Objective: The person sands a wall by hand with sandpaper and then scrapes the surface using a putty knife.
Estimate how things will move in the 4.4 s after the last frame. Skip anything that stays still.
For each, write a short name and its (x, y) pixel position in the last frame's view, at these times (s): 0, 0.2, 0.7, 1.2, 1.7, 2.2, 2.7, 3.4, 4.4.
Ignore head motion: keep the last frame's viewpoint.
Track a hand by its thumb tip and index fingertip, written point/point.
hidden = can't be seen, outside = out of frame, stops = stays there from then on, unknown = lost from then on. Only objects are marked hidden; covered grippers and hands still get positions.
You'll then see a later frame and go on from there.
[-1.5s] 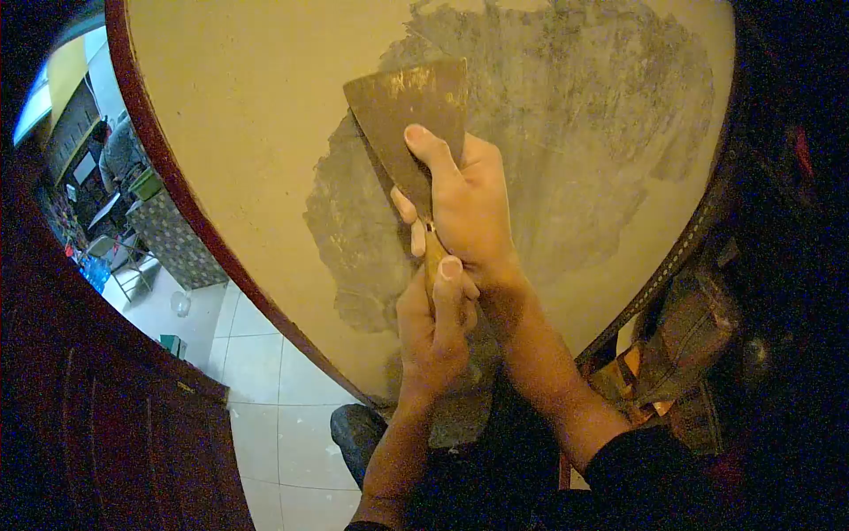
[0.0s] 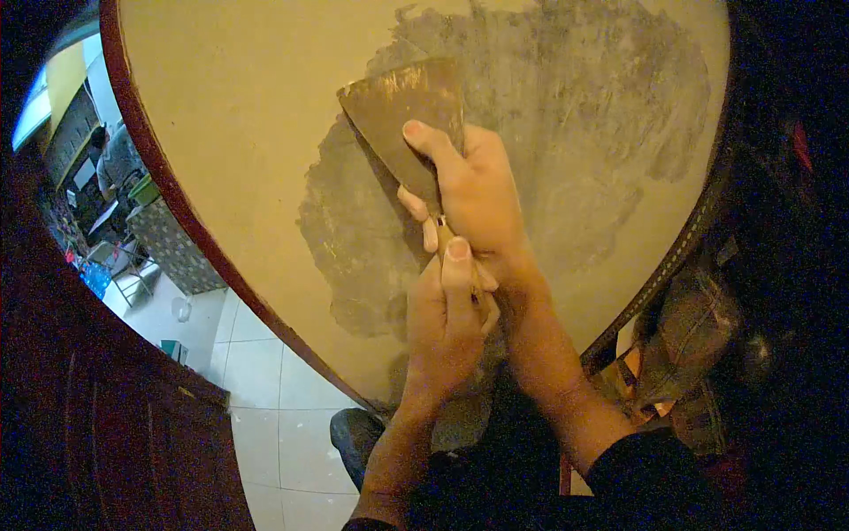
wide metal putty knife with wooden handle: (417, 143) (425, 156) (426, 132) (424, 128) (424, 166) (407, 164) (401, 172) (389, 166) (399, 164)
left hand: (470, 258)/(474, 292) (455, 253)/(485, 295) (472, 238)/(485, 278) (459, 233)/(488, 277) (480, 280)/(477, 305) (450, 274)/(476, 301) (451, 277)/(463, 303) (408, 258)/(439, 294) (410, 240)/(450, 288)
right hand: (412, 131)/(405, 157) (415, 139)/(410, 165) (421, 117)/(411, 142) (421, 110)/(409, 134) (420, 151)/(413, 177) (399, 154)/(397, 180) (391, 163)/(390, 192) (379, 159)/(387, 186) (389, 154)/(395, 181)

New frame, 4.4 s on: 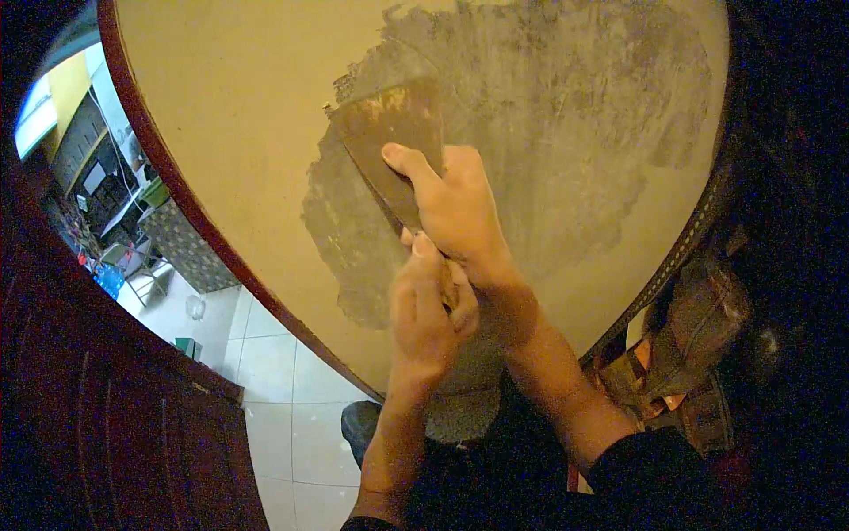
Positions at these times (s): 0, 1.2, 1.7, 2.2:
wide metal putty knife with wooden handle: (399, 157) (407, 158) (410, 148) (413, 140)
left hand: (413, 233)/(455, 280) (421, 236)/(458, 283) (415, 225)/(456, 275) (428, 215)/(468, 266)
right hand: (389, 147)/(397, 174) (393, 146)/(395, 173) (393, 133)/(395, 160) (399, 123)/(406, 150)

